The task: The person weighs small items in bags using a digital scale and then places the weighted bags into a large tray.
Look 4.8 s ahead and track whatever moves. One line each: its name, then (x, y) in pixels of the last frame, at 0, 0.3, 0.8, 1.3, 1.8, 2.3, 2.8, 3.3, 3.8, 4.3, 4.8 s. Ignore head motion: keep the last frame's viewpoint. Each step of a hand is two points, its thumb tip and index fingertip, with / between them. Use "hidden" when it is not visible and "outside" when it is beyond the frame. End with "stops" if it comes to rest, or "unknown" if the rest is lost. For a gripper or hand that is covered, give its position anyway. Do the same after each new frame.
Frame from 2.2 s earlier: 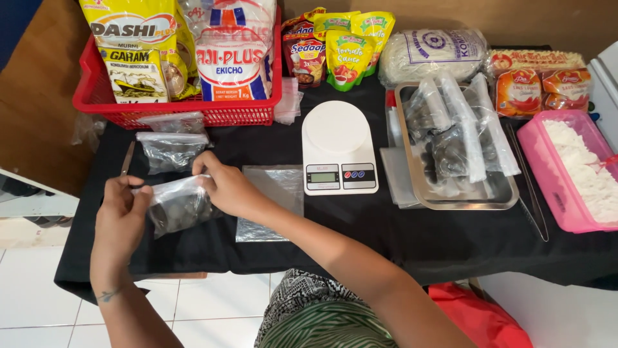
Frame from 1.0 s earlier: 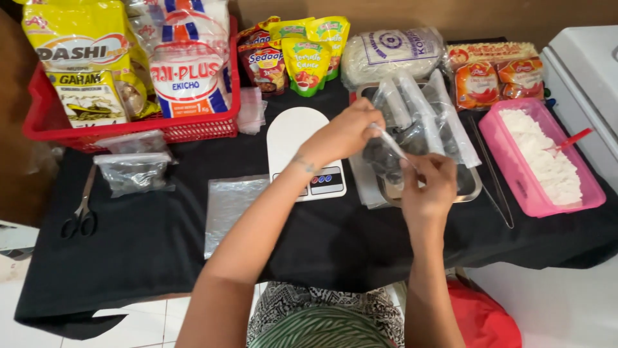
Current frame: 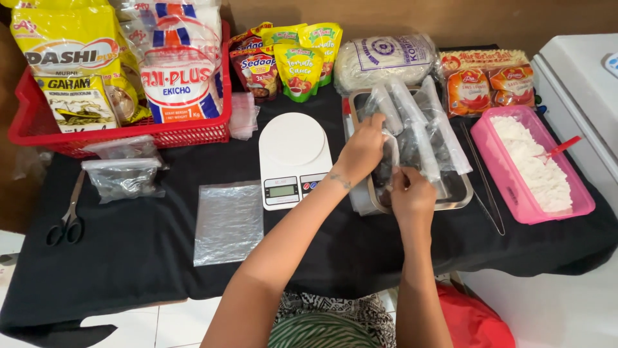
clear zip bag of dark balls: (124, 179) (124, 179) (124, 179) (124, 179) (124, 179) (124, 179) (124, 179) (129, 183) (129, 186) (125, 199) (137, 204)
left hand: (387, 137)/(383, 121) (384, 171)/(375, 145) (382, 190)/(379, 147) (375, 184)/(377, 149) (367, 193)/(388, 181) (404, 196)/(398, 204) (325, 216)/(354, 201) (90, 182)/(108, 163) (102, 182)/(104, 170) (103, 200)/(105, 196) (107, 202)/(105, 199)
right hand: (395, 168)/(396, 172) (420, 163)/(423, 166) (406, 171)/(429, 155) (406, 170)/(427, 155) (440, 170)/(441, 178) (421, 176)/(420, 172) (429, 161)/(427, 155) (225, 181)/(219, 168) (144, 201)/(134, 174) (138, 199)/(125, 164) (156, 185)/(160, 184)

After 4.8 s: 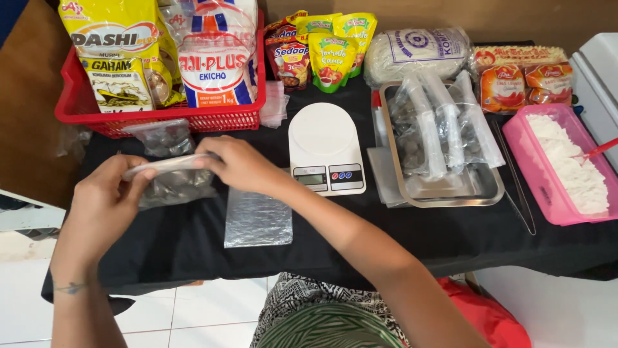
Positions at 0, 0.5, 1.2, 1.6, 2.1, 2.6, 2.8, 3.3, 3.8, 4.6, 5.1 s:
clear zip bag of dark balls: (175, 181) (312, 159) (483, 177) (469, 177) (465, 176) (474, 174) stops
clear zip bag of dark balls: (162, 138) (162, 138) (162, 138) (162, 138) (162, 138) (162, 138) (162, 138) (166, 138) (166, 146) (337, 154) (442, 179)
left hand: (151, 175)/(148, 172) (290, 149)/(288, 143) (466, 168)/(464, 168) (454, 165)/(449, 170) (403, 139)/(407, 137) (190, 129)/(188, 122) (121, 145)/(115, 140) (135, 146)/(128, 130) (138, 148)/(140, 142) (302, 141)/(311, 138) (417, 165)/(422, 167)
right hand: (195, 162)/(198, 162) (344, 135)/(337, 128) (517, 159)/(509, 150) (499, 162)/(504, 157) (508, 162)/(515, 158) (440, 130)/(443, 120) (339, 136)/(336, 128) (195, 139)/(191, 120) (195, 136)/(187, 129) (372, 129)/(372, 128) (472, 164)/(468, 163)

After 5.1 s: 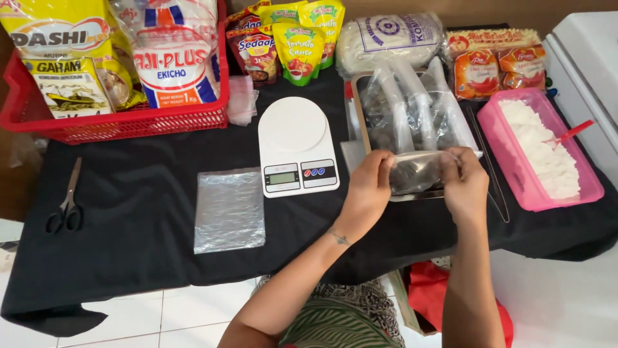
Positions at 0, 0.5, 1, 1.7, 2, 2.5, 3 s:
clear zip bag of dark balls: (393, 132) (393, 132) (393, 132) (393, 132) (393, 132) (393, 132) (413, 130)
clear zip bag of dark balls: (454, 159) (454, 159) (454, 159) (454, 159) (454, 159) (454, 159) (486, 151)
clear zip bag of dark balls: (417, 172) (408, 172) (404, 174) (405, 170) (405, 170) (405, 170) (437, 175)
rectangular steel tray: (413, 136) (413, 136) (413, 136) (413, 136) (413, 134) (415, 132) (430, 128)
left hand: (389, 160)/(394, 161) (382, 160)/(383, 156) (387, 163)/(384, 161) (357, 80)/(359, 95) (352, 78)/(355, 84) (355, 85)/(357, 85) (346, 78)/(352, 75)
right hand: (447, 155)/(443, 155) (428, 166)/(435, 163) (419, 171)/(431, 160) (454, 210)/(473, 199) (447, 209)/(463, 197) (437, 193)/(449, 190) (478, 190)/(494, 174)

